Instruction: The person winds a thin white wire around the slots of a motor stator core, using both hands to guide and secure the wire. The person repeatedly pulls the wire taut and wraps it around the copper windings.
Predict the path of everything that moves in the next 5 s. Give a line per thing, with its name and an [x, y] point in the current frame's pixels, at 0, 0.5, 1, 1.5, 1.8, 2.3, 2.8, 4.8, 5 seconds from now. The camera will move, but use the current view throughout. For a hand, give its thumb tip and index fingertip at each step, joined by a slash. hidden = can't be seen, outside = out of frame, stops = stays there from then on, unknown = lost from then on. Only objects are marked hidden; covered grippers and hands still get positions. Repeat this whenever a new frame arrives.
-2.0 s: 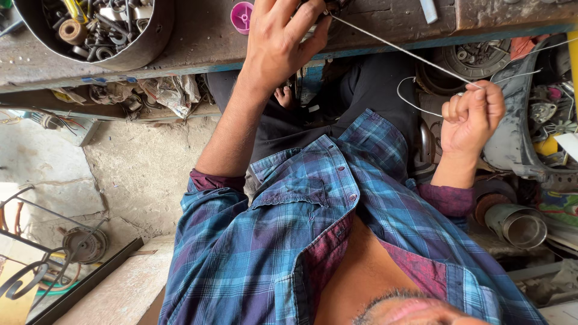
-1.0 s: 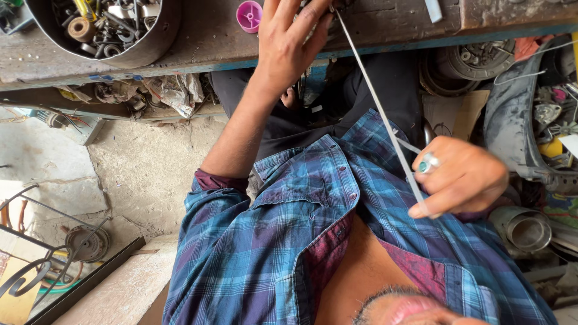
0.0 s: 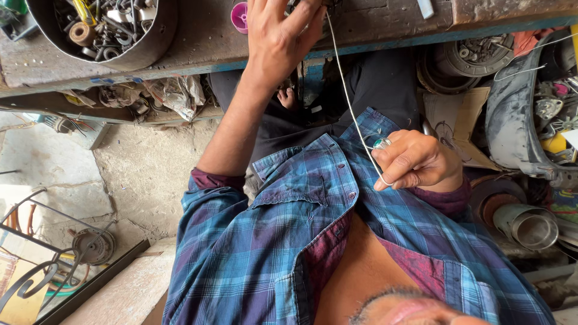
thin white binding wire: [352, 113] [353, 102] [312, 83] [342, 97] [331, 97] [349, 62] [353, 38] outside outside
right hand: [399, 192]/[384, 187] [393, 118]/[389, 114] [375, 116]/[374, 113] [380, 103]/[377, 97] [367, 102]/[370, 97] [362, 73]/[367, 55] [348, 40]/[356, 35] outside outside

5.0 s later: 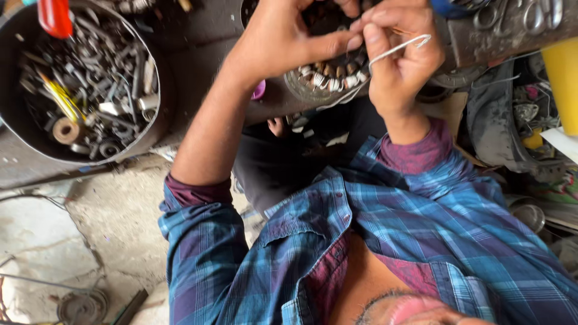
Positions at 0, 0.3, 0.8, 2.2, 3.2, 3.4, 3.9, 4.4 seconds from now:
thin white binding wire: [377, 59] [377, 63] [387, 67] [356, 51] [363, 72] [369, 73] [358, 70] [358, 75]
left hand: [352, 41]/[351, 8] [348, 44]/[348, 15] [348, 33]/[346, 24] [331, 11]/[330, 1] [330, 29]/[327, 31] [331, 33]/[326, 34] [324, 19]/[319, 25] [334, 22]/[328, 14]
right hand: [371, 22]/[381, 14] [364, 34]/[370, 26] [385, 13]/[399, 5] [348, 3]/[358, 4] [346, 19]/[354, 11] [347, 17]/[359, 10] [340, 18]/[349, 12] [347, 11]/[358, 9]

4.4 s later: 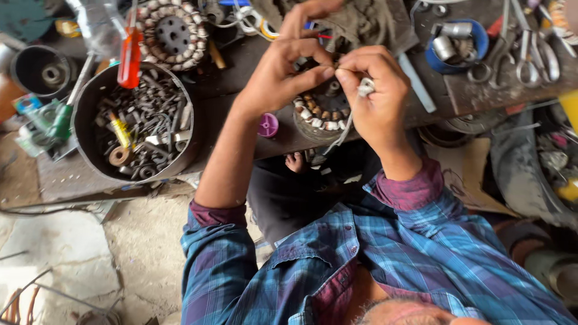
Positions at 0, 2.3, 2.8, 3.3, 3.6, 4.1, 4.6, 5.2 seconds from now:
thin white binding wire: [350, 117] [364, 118] [364, 106] [335, 114] [340, 117] [360, 224] [365, 211] [369, 219]
right hand: [340, 70]/[347, 69] [359, 101]/[359, 97] [359, 103]/[358, 97] [349, 115]/[347, 104] [341, 116]/[346, 104] [442, 197]/[466, 184] [365, 77]/[379, 65] [373, 69]/[382, 60]

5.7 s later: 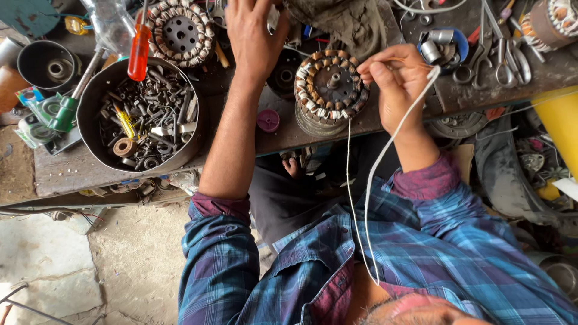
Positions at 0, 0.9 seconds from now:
right hand: [372, 66]/[377, 59] [360, 75]/[373, 59]

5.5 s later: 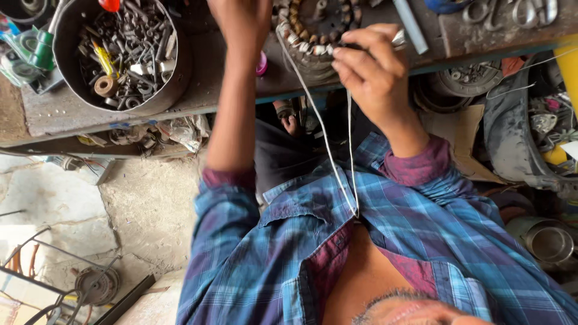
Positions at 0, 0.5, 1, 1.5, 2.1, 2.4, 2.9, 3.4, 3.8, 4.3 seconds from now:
thin white binding wire: [334, 167] [348, 180] [387, 105] [387, 105] [364, 101] [368, 96] [363, 104] [358, 111] [355, 105] [364, 109]
motor stator with copper windings: [316, 27] [316, 27] [316, 27] [326, 40] [335, 52] [334, 52] [331, 56] [327, 56] [329, 54] [330, 38]
right hand: [335, 62]/[338, 52] [361, 102]/[366, 101] [423, 137]/[423, 137] [454, 158]/[457, 162] [384, 110]/[388, 102] [359, 107]/[363, 90] [373, 134]/[370, 129] [362, 154]/[375, 151] [357, 134]/[373, 148] [371, 137]/[371, 143]

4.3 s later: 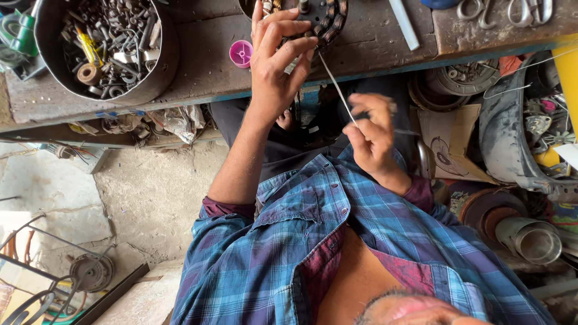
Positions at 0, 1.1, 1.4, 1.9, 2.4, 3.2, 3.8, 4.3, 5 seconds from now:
thin white binding wire: [341, 96] [325, 84] [325, 85] [328, 86] [325, 84] [326, 87] [332, 93] [341, 100] [305, 86]
left hand: [310, 48]/[314, 41] [311, 46]/[309, 42] [313, 45]/[306, 43] [317, 42]/[311, 38] [312, 47]/[311, 38] [305, 59]/[308, 53] [316, 115]/[305, 100] [342, 155]/[346, 143] [308, 135]/[306, 134]
right hand: [347, 125]/[350, 132] [358, 103]/[353, 125] [358, 92]/[355, 116] [362, 90]/[358, 115] [360, 90]/[356, 115] [368, 94]/[364, 118] [361, 107]/[352, 113] [357, 115]/[352, 128] [328, 142]/[329, 115]

